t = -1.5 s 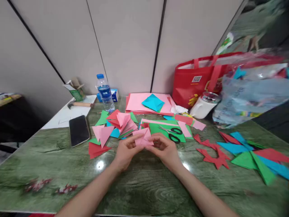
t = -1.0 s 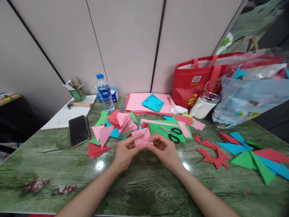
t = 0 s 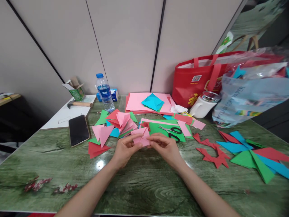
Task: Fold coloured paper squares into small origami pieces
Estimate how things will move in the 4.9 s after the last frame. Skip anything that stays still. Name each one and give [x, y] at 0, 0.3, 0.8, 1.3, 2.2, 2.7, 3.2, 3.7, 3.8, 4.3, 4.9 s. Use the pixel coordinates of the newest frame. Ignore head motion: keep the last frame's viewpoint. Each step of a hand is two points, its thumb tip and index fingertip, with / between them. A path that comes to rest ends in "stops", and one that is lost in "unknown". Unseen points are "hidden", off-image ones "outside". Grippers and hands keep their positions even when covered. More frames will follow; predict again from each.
pink origami paper: [142, 137] [142, 138] [146, 145] [147, 146] [145, 145] [144, 144] [145, 138] [143, 135] [144, 135] [144, 135] [144, 138]
left hand: [144, 146]/[144, 136] [144, 146]/[145, 137] [146, 150]/[148, 136] [147, 148]/[148, 136] [144, 142]/[143, 148] [143, 142]/[144, 141] [143, 145]/[143, 140] [144, 145]/[143, 142] [144, 145]/[144, 142] [143, 143]/[140, 138] [144, 144]/[142, 138]

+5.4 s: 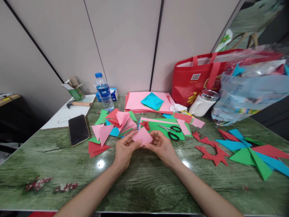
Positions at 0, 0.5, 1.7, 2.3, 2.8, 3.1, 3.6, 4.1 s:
pink origami paper: [143, 136] [142, 136] [145, 141] [144, 142] [144, 144] [145, 143] [144, 144] [147, 146]
left hand: [142, 142]/[138, 131] [142, 141]/[137, 129] [140, 137]/[140, 145] [142, 139]/[139, 147] [144, 142]/[146, 142] [144, 142]/[146, 140] [144, 142]/[145, 141] [148, 148]/[146, 148]
right hand: [145, 146]/[151, 137] [147, 143]/[149, 133] [147, 140]/[148, 141] [147, 140]/[147, 143] [146, 142]/[146, 142] [148, 142]/[147, 140] [147, 145]/[147, 141] [148, 141]/[147, 139]

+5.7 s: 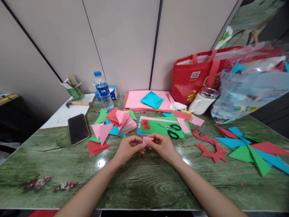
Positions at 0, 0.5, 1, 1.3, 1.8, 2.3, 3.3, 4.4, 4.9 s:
pink origami paper: [147, 142] [147, 142] [147, 141] [146, 139] [143, 140] [145, 142] [144, 140] [154, 127] [154, 127]
left hand: [147, 145]/[146, 143] [147, 146]/[145, 148] [149, 146]/[147, 145] [146, 142]/[144, 143] [145, 142]/[143, 144] [147, 143]/[143, 149] [145, 142]/[143, 148] [129, 134]/[131, 130] [131, 134]/[130, 125]
right hand: [145, 142]/[145, 140] [145, 141]/[145, 139] [145, 143]/[146, 141] [147, 141]/[147, 139] [147, 139]/[147, 139] [144, 141]/[146, 143] [145, 139]/[147, 141] [158, 128]/[161, 125] [155, 130]/[156, 127]

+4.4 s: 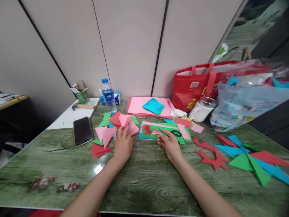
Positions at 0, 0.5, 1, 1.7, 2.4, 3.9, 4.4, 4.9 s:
pink paper square: [132, 128] [132, 127] [137, 126] [145, 144] [147, 146] [146, 144] stops
left hand: [131, 137]/[133, 134] [133, 138]/[133, 129] [136, 139]/[137, 126] [142, 142]/[133, 127] [145, 148]/[150, 147] [143, 142]/[142, 137] stops
right hand: [160, 133]/[163, 131] [157, 135]/[158, 132] [153, 139]/[151, 133] [149, 144]/[147, 140] [150, 143]/[149, 139] stops

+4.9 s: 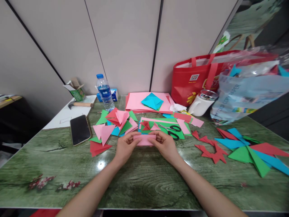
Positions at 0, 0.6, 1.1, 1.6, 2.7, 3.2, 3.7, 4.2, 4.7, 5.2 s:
left hand: [142, 139]/[142, 135] [142, 140]/[142, 136] [138, 136]/[137, 132] [143, 140]/[139, 128] [144, 142]/[141, 128] [142, 138]/[142, 130] [144, 141]/[141, 127] [143, 141]/[142, 129] [140, 139]/[139, 139] [141, 138]/[142, 125]
right hand: [148, 139]/[149, 136] [146, 145]/[149, 131] [153, 139]/[155, 131] [149, 142]/[146, 140] [153, 139]/[150, 135] [150, 142]/[143, 139] [145, 146]/[143, 136] [147, 141]/[145, 140] [154, 136]/[152, 132] [151, 135]/[151, 139]

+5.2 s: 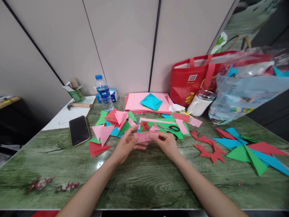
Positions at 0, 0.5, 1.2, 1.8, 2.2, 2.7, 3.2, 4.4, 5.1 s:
pink paper square: [144, 137] [145, 139] [145, 140] [144, 141] [143, 143] [144, 143] [144, 143] [141, 140] [142, 143]
left hand: [140, 138]/[141, 126] [144, 142]/[143, 139] [142, 140]/[141, 133] [142, 140]/[141, 134] [143, 144]/[144, 137] [145, 144]/[145, 138] [144, 143]/[145, 138] [140, 140]/[140, 134] [144, 146]/[145, 138]
right hand: [150, 136]/[150, 140] [148, 138]/[151, 140] [147, 140]/[147, 135] [147, 140]/[147, 136] [146, 143]/[145, 138] [146, 142]/[146, 138] [147, 139]/[148, 139] [150, 142]/[144, 135] [146, 145]/[144, 141]

